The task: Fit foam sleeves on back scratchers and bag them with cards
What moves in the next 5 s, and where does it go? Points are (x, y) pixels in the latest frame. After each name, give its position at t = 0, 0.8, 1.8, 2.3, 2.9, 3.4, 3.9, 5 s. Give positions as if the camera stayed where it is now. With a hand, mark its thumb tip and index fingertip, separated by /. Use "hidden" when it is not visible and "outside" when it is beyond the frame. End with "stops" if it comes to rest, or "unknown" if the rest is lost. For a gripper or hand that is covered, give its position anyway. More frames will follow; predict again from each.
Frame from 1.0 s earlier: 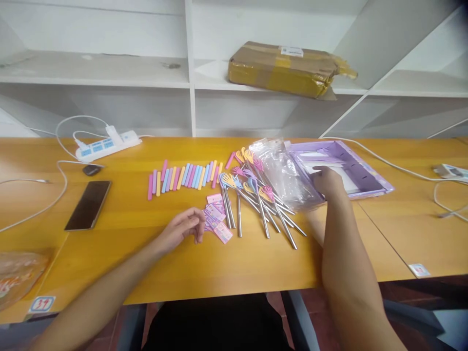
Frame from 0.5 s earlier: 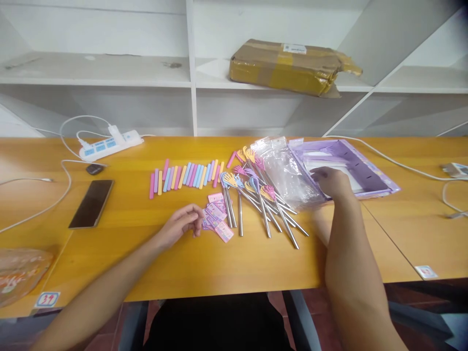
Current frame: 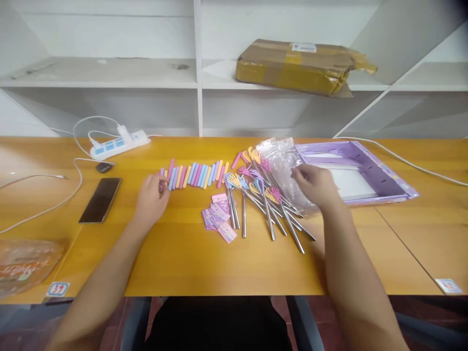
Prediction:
pink foam sleeve: (162, 179) (154, 181) (200, 205) (200, 207) (198, 209) (199, 214) (203, 215) hidden
pink telescopic back scratcher: (288, 220) (290, 220) (238, 193) (235, 197) (233, 200) (225, 208) (222, 215) (222, 220)
left hand: (165, 188)/(167, 184) (154, 189)/(149, 183) (197, 209)/(205, 197) (197, 210)/(204, 199) (198, 212)/(201, 205) (200, 218)/(202, 213) (204, 222)/(205, 216) (197, 218)/(208, 214)
right hand: (293, 172)/(295, 179) (270, 195)/(283, 198) (269, 178)/(264, 187) (262, 181)/(261, 184) (259, 184)/(255, 188) (247, 195)/(245, 200) (240, 205)/(239, 213) (239, 216)/(233, 215)

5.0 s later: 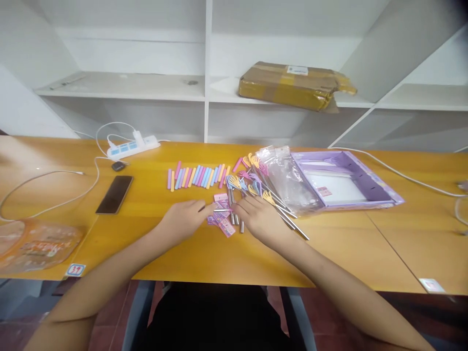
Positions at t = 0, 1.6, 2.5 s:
pink telescopic back scratcher: (223, 210) (252, 213) (226, 234)
right hand: (238, 210)/(233, 209) (358, 221)/(351, 218) (247, 233)/(240, 228)

